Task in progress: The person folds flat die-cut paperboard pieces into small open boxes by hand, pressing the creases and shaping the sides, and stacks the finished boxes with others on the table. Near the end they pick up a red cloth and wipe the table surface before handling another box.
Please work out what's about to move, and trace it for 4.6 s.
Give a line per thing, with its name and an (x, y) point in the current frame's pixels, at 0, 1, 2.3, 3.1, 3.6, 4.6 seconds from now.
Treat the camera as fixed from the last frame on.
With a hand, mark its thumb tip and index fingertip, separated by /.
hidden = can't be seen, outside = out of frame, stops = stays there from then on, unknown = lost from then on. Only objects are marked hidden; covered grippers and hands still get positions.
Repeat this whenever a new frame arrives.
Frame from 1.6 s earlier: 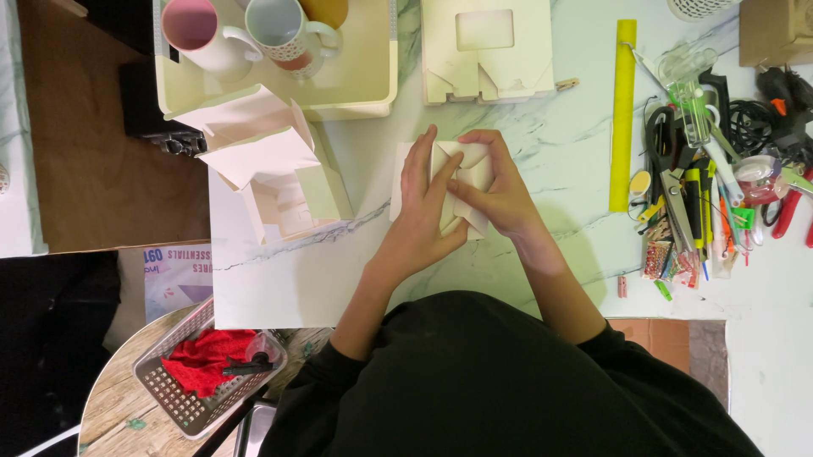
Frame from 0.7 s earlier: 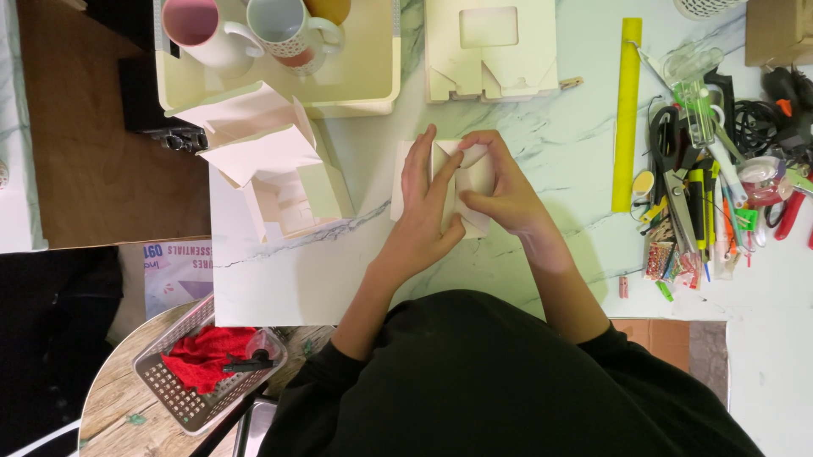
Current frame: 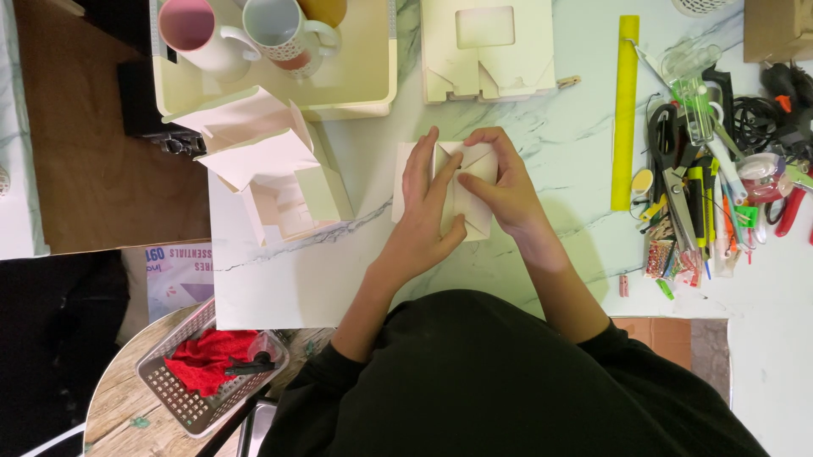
white paperboard box: (457, 188) (476, 187) (579, 231) (581, 223) (577, 210) (490, 151)
left hand: (459, 219)/(460, 154) (472, 220)/(470, 152) (539, 240)/(564, 185) (546, 273)/(574, 168) (539, 269)/(554, 161) (446, 187)/(422, 132)
right hand: (460, 180)/(470, 144) (474, 183)/(491, 121) (554, 220)/(586, 185) (554, 203)/(581, 169) (551, 192)/(567, 158) (487, 237)/(464, 223)

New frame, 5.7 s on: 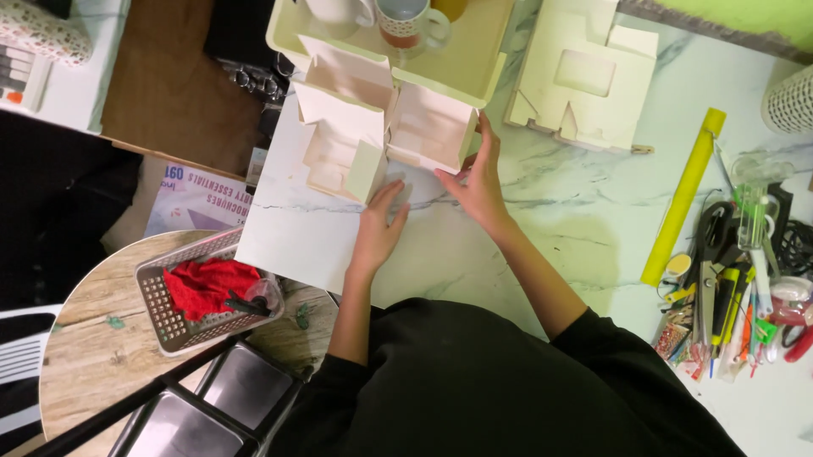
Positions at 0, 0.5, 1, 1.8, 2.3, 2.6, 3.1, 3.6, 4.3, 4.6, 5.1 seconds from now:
white paperboard box: (432, 127) (443, 115) stops
white paperboard box: (584, 76) (584, 76) (610, 76) (651, 160) (695, 187) (674, 213) (627, 216) (620, 201) (615, 192) (615, 195) (628, 198)
left hand: (407, 206)/(401, 182) (448, 203)/(450, 189) (538, 179)/(550, 155) (560, 203)/(549, 152) (544, 199)/(610, 123) (551, 213)/(616, 153) (551, 221)/(608, 180) (543, 266)/(591, 194) (539, 261)/(576, 215) (534, 268)/(581, 231) (562, 278)/(587, 243)
right hand: (436, 172)/(482, 112) (476, 176)/(498, 129) (557, 136)/(574, 97) (625, 144)/(632, 108) (592, 223)/(602, 150) (650, 166)/(614, 155) (627, 165)/(589, 169) (625, 159)/(589, 168) (597, 191)/(603, 176) (595, 196)/(605, 178) (596, 200)/(614, 188)

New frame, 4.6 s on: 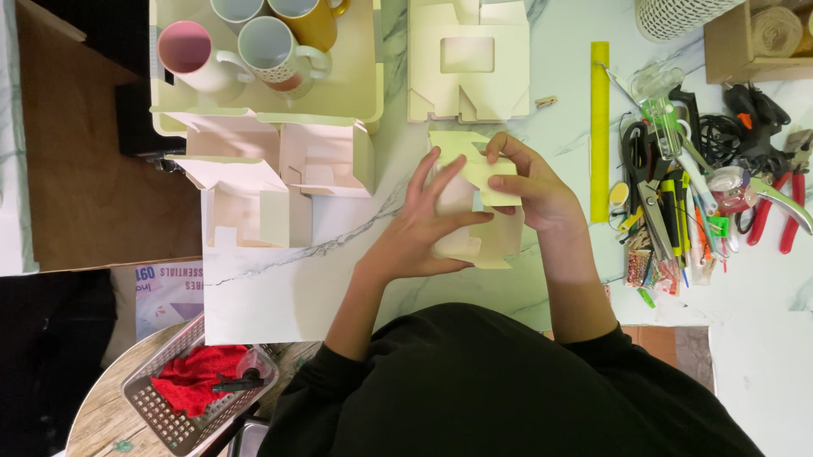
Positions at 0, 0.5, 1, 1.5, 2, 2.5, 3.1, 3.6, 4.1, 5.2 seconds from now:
white paperboard box: (475, 201) (475, 203) (479, 198) (477, 187) (462, 173) (465, 181) (471, 180) (472, 181) (471, 180) (458, 183)
left hand: (465, 269)/(489, 222) (489, 270)/(497, 232) (487, 240)/(489, 218) (480, 213)/(481, 170) (463, 189)/(471, 154) (468, 197)/(479, 162) (475, 194)/(475, 153) (478, 200)/(475, 155) (476, 197)/(470, 150) (461, 205)/(410, 143)
right hand: (491, 183)/(496, 162) (494, 186)/(507, 169) (499, 161)/(498, 162) (523, 160)/(502, 129) (499, 183)/(494, 144) (475, 185)/(495, 160) (470, 182)/(488, 144) (475, 172)/(495, 143) (477, 173)/(494, 138) (464, 202)/(488, 129)

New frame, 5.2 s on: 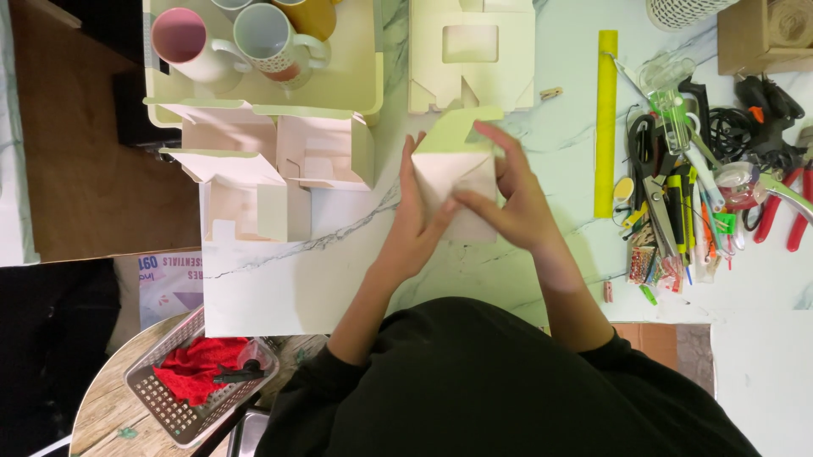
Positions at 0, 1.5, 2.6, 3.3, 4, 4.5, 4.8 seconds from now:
white paperboard box: (455, 178) (419, 221) (289, 210) (319, 216) stops
white paperboard box: (471, 51) (471, 51) (471, 51) (471, 51) (466, 74) (486, 166) (494, 203)
left hand: (456, 199)/(406, 136) (379, 254)/(364, 199) (284, 238)/(275, 221) (453, 180)/(434, 139) (446, 168)/(408, 130) (457, 194)/(439, 123) (445, 227)/(459, 142)
right hand: (459, 196)/(484, 123) (467, 228)/(437, 190) (341, 222)/(321, 189) (454, 158)/(451, 119) (455, 130)/(454, 90) (502, 168)/(477, 129) (530, 155)/(501, 142)

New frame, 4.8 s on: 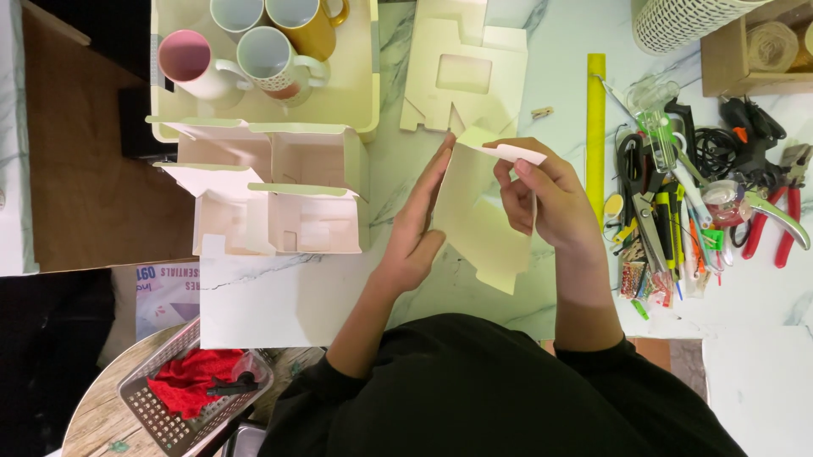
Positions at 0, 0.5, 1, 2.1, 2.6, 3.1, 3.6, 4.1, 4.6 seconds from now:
white paperboard box: (485, 209) (496, 212) (485, 203) (499, 212) (503, 209) (495, 211) (495, 208) (494, 205) (492, 201)
left hand: (437, 233)/(449, 149) (451, 242)/(460, 159) (494, 233)/(468, 156) (500, 229)/(495, 177) (501, 266)/(510, 250) (514, 276)/(512, 266) (500, 253)/(479, 252) (494, 233)/(497, 188) (487, 234)/(494, 204)
right hand: (520, 162)/(492, 150) (525, 158)/(507, 141) (515, 156)/(487, 153) (521, 185)/(517, 166) (525, 180)/(524, 163) (524, 178)/(521, 161) (530, 185)/(510, 165) (527, 164)/(505, 162) (498, 198)/(503, 155)

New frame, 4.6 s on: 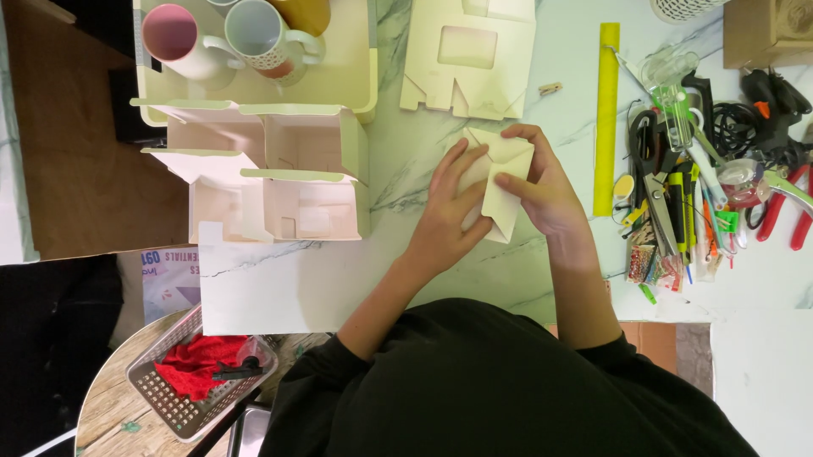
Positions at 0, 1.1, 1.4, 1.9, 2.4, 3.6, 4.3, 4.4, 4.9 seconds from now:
white paperboard box: (495, 182) (495, 182) (494, 184) (491, 185) (494, 184) (491, 178) (475, 180) (477, 179) (479, 174)
left hand: (491, 216)/(498, 185) (489, 205)/(484, 174) (493, 209)/(492, 179) (483, 210)/(483, 178) (486, 208)/(488, 192) (469, 209)/(470, 181) (465, 214)/(459, 160) stops
right hand: (501, 179)/(508, 133) (493, 184)/(504, 115) (492, 184)/(503, 117) (488, 185)/(498, 125) (492, 181)/(507, 132) (487, 171)/(504, 129) (474, 196)/(481, 126) (477, 192)/(485, 117) (474, 178)/(497, 106)

